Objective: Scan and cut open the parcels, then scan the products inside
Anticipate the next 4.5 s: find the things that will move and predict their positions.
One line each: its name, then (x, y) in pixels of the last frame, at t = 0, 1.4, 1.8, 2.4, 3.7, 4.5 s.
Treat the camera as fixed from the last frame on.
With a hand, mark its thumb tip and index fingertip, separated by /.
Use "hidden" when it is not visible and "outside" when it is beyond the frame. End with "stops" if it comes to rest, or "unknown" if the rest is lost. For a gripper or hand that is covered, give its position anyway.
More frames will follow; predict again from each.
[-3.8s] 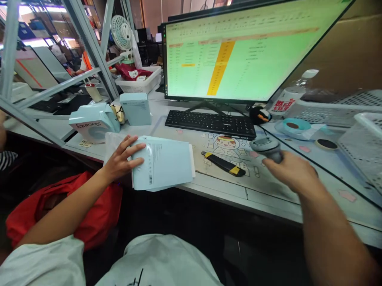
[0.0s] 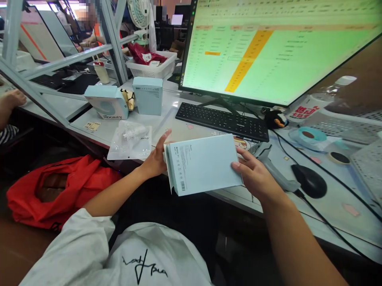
light blue product box: (107, 102) (110, 104) (112, 107) (121, 96) (194, 157) (191, 124)
gray barcode scanner: (272, 167) (272, 167) (272, 167) (272, 167) (272, 167) (261, 156)
left hand: (178, 164)/(168, 133) (109, 93)/(100, 69) (111, 106)/(102, 95) (98, 101)/(99, 98) (179, 137)/(171, 119) (189, 139)/(179, 131)

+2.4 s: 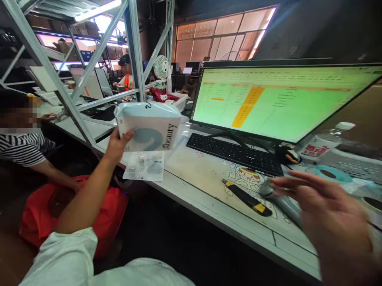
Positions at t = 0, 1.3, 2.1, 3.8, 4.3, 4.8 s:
light blue product box: (148, 127) (207, 184) (203, 153) hidden hidden hidden
light blue product box: (165, 127) (165, 127) (165, 127) (169, 128) (172, 124) (211, 176)
gray barcode scanner: (282, 201) (282, 201) (278, 193) (298, 207) (298, 207) hidden
left hand: (134, 130)/(131, 127) (192, 163)/(186, 147) (201, 166)/(192, 158) (172, 122)/(163, 112) (168, 120)/(159, 114) (187, 159)/(180, 167)
right hand: (291, 184)/(285, 170) (232, 212)/(220, 199) (272, 200)/(283, 197) unknown

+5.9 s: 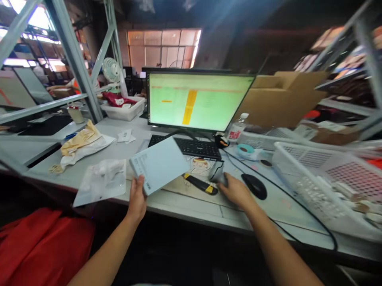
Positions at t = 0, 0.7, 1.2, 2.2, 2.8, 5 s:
light blue product box: (159, 165) (161, 170) (174, 167) (174, 167) (174, 167) hidden
gray barcode scanner: (218, 173) (228, 183) stops
left hand: (143, 173)/(144, 172) (148, 170)/(139, 161) (192, 152)/(192, 148) (209, 159)/(213, 151) (209, 160)/(214, 152) (84, 156)/(73, 150)
right hand: (221, 180)/(224, 172) (251, 180)/(250, 175) stops

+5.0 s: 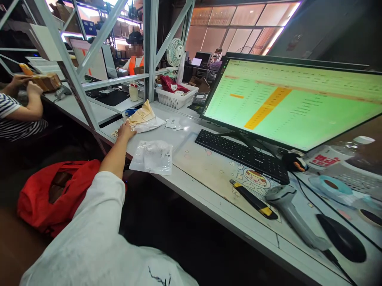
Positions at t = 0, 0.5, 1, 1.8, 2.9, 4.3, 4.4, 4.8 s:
black computer mouse: (341, 238) (341, 238) (341, 238) (333, 230) (332, 228) (343, 241) stops
yellow and white plastic bag: (143, 119) (199, 137) (202, 154) (204, 174) (204, 167) (226, 187) (226, 188) (225, 193)
left hand: (137, 131)/(131, 124) (179, 137)/(177, 128) (208, 187)/(217, 149) (200, 197)/(211, 188) (192, 166)/(191, 160) (219, 185)/(225, 176) (219, 187)/(222, 176) (207, 207)/(214, 178)

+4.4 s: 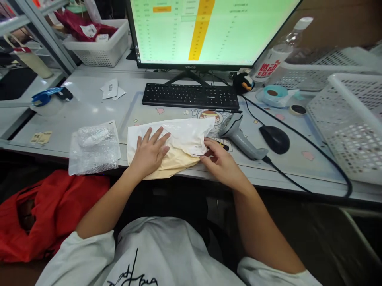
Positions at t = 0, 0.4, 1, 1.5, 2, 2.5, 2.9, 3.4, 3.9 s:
gray barcode scanner: (239, 137) (239, 137) (239, 137) (231, 129) (222, 143) (235, 122) (252, 122) (253, 131) (253, 131)
black computer mouse: (275, 139) (275, 139) (275, 139) (275, 139) (275, 139) (275, 139) (275, 139) (291, 124) (288, 129)
yellow and white plastic bag: (171, 147) (172, 152) (151, 147) (150, 146) (150, 146) (152, 149) stops
left hand: (167, 147)/(170, 134) (167, 169)/(165, 138) (184, 154)/(186, 142) (188, 158)/(192, 149) (191, 162)/(189, 146) (192, 163)/(191, 146) (192, 163)/(191, 146) (189, 159)/(189, 146) (188, 158)/(190, 145)
right hand: (198, 154)/(197, 143) (205, 160)/(213, 170) (226, 132)/(228, 127) (228, 140)/(238, 128) (223, 156)/(237, 148) (231, 132)/(234, 131) (251, 128)/(260, 120) (286, 121)/(292, 110) (282, 132)/(286, 118)

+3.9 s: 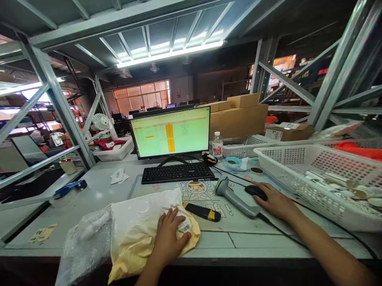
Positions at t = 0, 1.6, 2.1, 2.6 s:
black computer mouse: (257, 192) (255, 208) stops
left hand: (187, 236)/(185, 220) (157, 268)/(158, 231) (97, 233)/(98, 217) unknown

